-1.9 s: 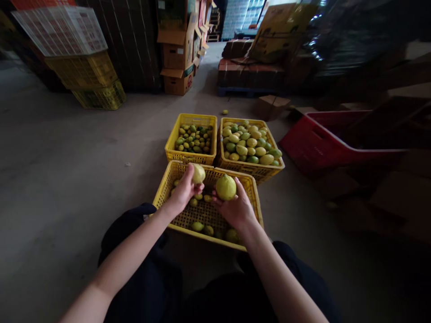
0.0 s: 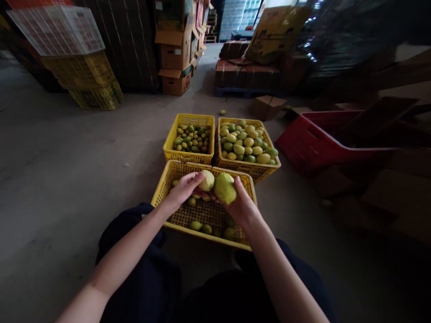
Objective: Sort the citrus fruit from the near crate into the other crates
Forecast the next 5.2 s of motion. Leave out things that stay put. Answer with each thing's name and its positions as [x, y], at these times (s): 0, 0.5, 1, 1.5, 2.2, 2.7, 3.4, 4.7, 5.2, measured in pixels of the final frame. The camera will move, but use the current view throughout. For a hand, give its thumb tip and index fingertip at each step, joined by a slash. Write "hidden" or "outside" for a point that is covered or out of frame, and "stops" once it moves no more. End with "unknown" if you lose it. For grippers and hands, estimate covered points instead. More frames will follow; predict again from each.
small pale lemon: [206, 180] [205, 177] [198, 136] hidden hidden hidden hidden hidden hidden
large yellow-green lemon: [225, 188] [224, 188] [245, 183] [230, 205] hidden hidden hidden hidden hidden
spotted yellow lemon: hidden hidden hidden hidden hidden hidden hidden [243, 184] [277, 184]
large green-tinged yellow lemon: hidden hidden hidden hidden hidden hidden hidden [237, 222] [237, 206]
left hand: [206, 173]/[207, 180] [207, 179]/[206, 174] [198, 141]/[197, 144] unknown
right hand: [227, 174]/[219, 179] [225, 178]/[222, 176] [247, 175]/[241, 174] [232, 194]/[229, 197] unknown

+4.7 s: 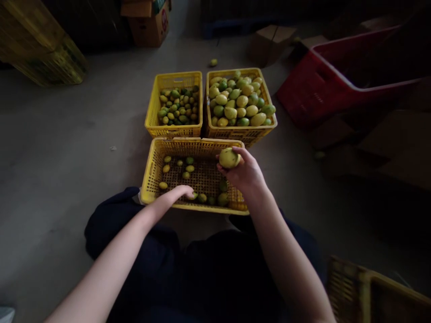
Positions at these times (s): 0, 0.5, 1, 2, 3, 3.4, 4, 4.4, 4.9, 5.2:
spotted yellow lemon: [229, 159] [266, 155] [257, 156] [202, 171] [206, 174] [202, 169] [200, 165] stops
large green-tinged yellow lemon: [223, 199] [224, 183] [224, 169] [139, 202] [147, 189] [156, 175] [163, 172] stops
right hand: [231, 147]/[231, 149] [275, 144]/[270, 147] [265, 143]/[261, 146] [207, 157]/[196, 161] [207, 159]/[200, 165] [202, 157]/[197, 161] stops

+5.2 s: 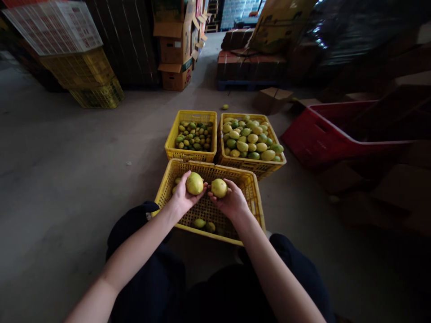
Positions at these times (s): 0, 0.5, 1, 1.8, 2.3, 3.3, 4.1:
spotted yellow lemon: [219, 188] [219, 176] [201, 172] [206, 168] [206, 170] [202, 171] [199, 174]
large green-tinged yellow lemon: [195, 184] [195, 186] [199, 189] [229, 172] [229, 173] [225, 174] [218, 172]
left hand: [190, 171]/[197, 175] [189, 172]/[201, 171] [197, 169]/[198, 162] [211, 170]/[203, 160] [203, 170]/[198, 157] [197, 167]/[201, 160] [194, 165]/[197, 168]
right hand: [222, 180]/[217, 180] [224, 171]/[219, 167] [192, 202]/[199, 178] [220, 184]/[238, 167] [223, 186]/[235, 162] [227, 180]/[230, 162] [229, 171]/[225, 161]

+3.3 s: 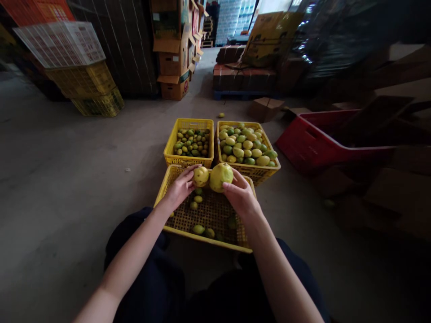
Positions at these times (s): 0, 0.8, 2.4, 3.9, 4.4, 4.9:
large green-tinged yellow lemon: [221, 178] [215, 176] [228, 186] [244, 194] [247, 127] [243, 132]
right hand: [223, 183]/[225, 167] [224, 175]/[221, 166] [231, 174]/[221, 175] [243, 186]/[240, 188] [244, 129]/[245, 123] [238, 145]/[237, 140]

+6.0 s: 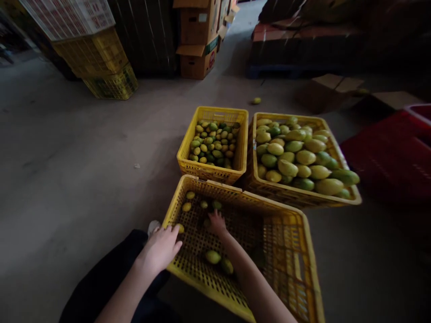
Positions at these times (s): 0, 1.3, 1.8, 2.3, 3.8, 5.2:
yellow lemon: [209, 222] [327, 285] [363, 307] outside [291, 298] [276, 283]
green citrus fruit: [245, 293] [245, 293] [248, 277] [251, 262] [225, 235] [228, 239]
left hand: [179, 239]/[179, 228] [172, 264]/[173, 258] unknown
right hand: [208, 230]/[207, 215] [340, 272]/[320, 259] [374, 284]/[353, 277] [398, 307]/[373, 296] outside/[305, 286] [277, 320]/[277, 259]

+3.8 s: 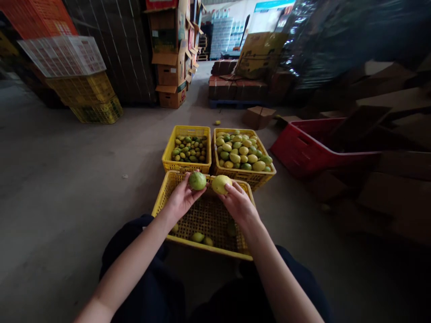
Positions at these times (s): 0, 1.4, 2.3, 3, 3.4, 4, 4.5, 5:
left hand: [191, 172]/[197, 171] [201, 180]/[201, 177] [193, 177]/[192, 176] [198, 179]/[199, 177] [194, 177]/[195, 175] [195, 179]/[197, 179] [193, 174]/[202, 176] [191, 175]/[198, 174]
right hand: [225, 184]/[226, 178] [215, 188]/[217, 176] [220, 185]/[219, 180] [218, 185]/[213, 182] [219, 187]/[221, 185] [219, 185]/[215, 184] [222, 179]/[212, 184] [226, 176]/[218, 180]

